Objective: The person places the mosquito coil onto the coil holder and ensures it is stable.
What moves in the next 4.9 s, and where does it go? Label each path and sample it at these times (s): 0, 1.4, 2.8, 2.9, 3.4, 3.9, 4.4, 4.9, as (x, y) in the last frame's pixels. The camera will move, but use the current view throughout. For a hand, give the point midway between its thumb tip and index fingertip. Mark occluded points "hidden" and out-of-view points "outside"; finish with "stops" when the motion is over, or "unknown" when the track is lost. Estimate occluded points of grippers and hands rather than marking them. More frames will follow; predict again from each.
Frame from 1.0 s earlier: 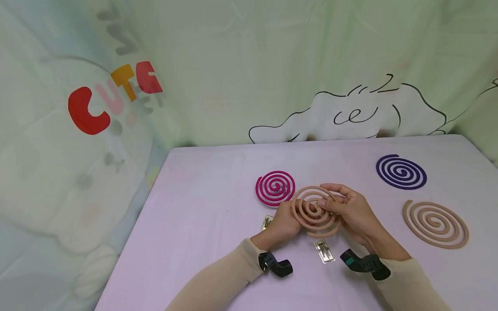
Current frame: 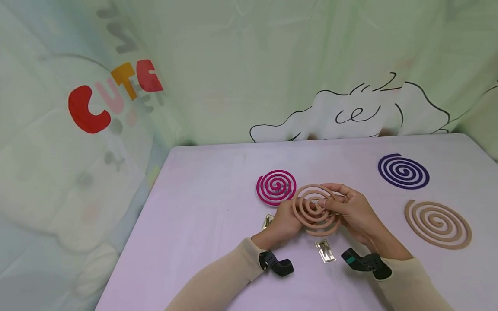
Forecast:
tan mosquito coil: (317, 210) (317, 209) (326, 205) (326, 205) (326, 204) (325, 204) (324, 201) (327, 196)
right hand: (331, 194) (331, 196) (341, 191) (341, 192) (340, 192) (339, 193) (337, 189) (341, 186)

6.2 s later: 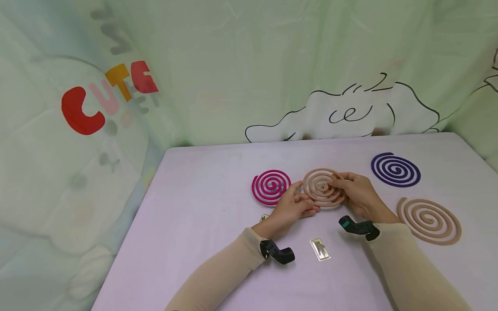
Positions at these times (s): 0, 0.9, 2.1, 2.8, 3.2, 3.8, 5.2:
small metal coil holder: (320, 249) (320, 249) (320, 249) (326, 251) (330, 251) (324, 233) (323, 239)
left hand: (319, 190) (320, 192) (331, 237) (336, 248) (339, 248) (335, 234) (331, 233)
right hand: (339, 178) (350, 175) (366, 199) (345, 219) (339, 220) (334, 230) (336, 231)

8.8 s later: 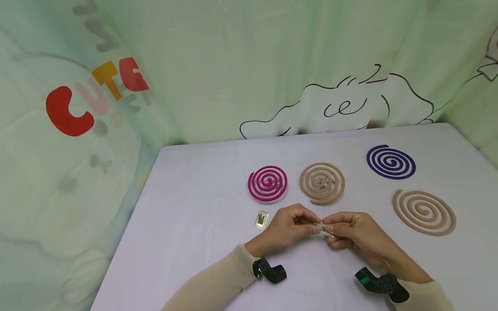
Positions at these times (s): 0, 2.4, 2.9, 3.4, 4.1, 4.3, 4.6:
tan mosquito coil: (424, 212) (424, 212) (421, 212) (412, 214) (404, 212) (398, 214) (392, 215)
right hand: (335, 225) (453, 193) (445, 201) (439, 204) (423, 194) unknown

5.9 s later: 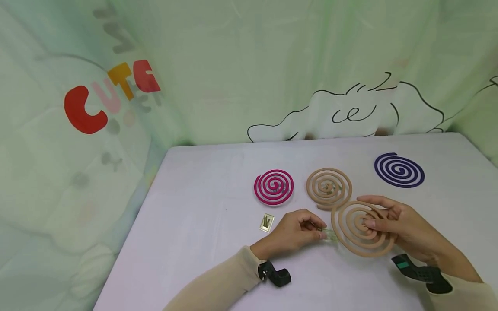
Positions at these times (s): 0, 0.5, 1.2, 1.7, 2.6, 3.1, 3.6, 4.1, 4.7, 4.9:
tan mosquito coil: (363, 228) (345, 230) (335, 230) (330, 230) (325, 228) stops
small metal coil holder: (329, 235) (330, 235) (331, 234) hidden hidden (333, 244) (328, 242) (327, 243) (323, 243) (320, 241)
right hand: (375, 211) (356, 211) (348, 212) (342, 213) (337, 212) stops

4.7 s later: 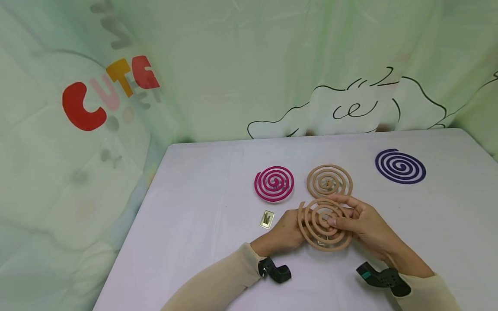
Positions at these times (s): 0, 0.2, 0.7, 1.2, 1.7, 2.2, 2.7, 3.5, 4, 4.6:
small metal coil holder: (323, 240) (320, 238) (319, 236) (318, 234) (318, 232) (318, 231) (317, 232) (314, 233) (314, 233) (318, 232)

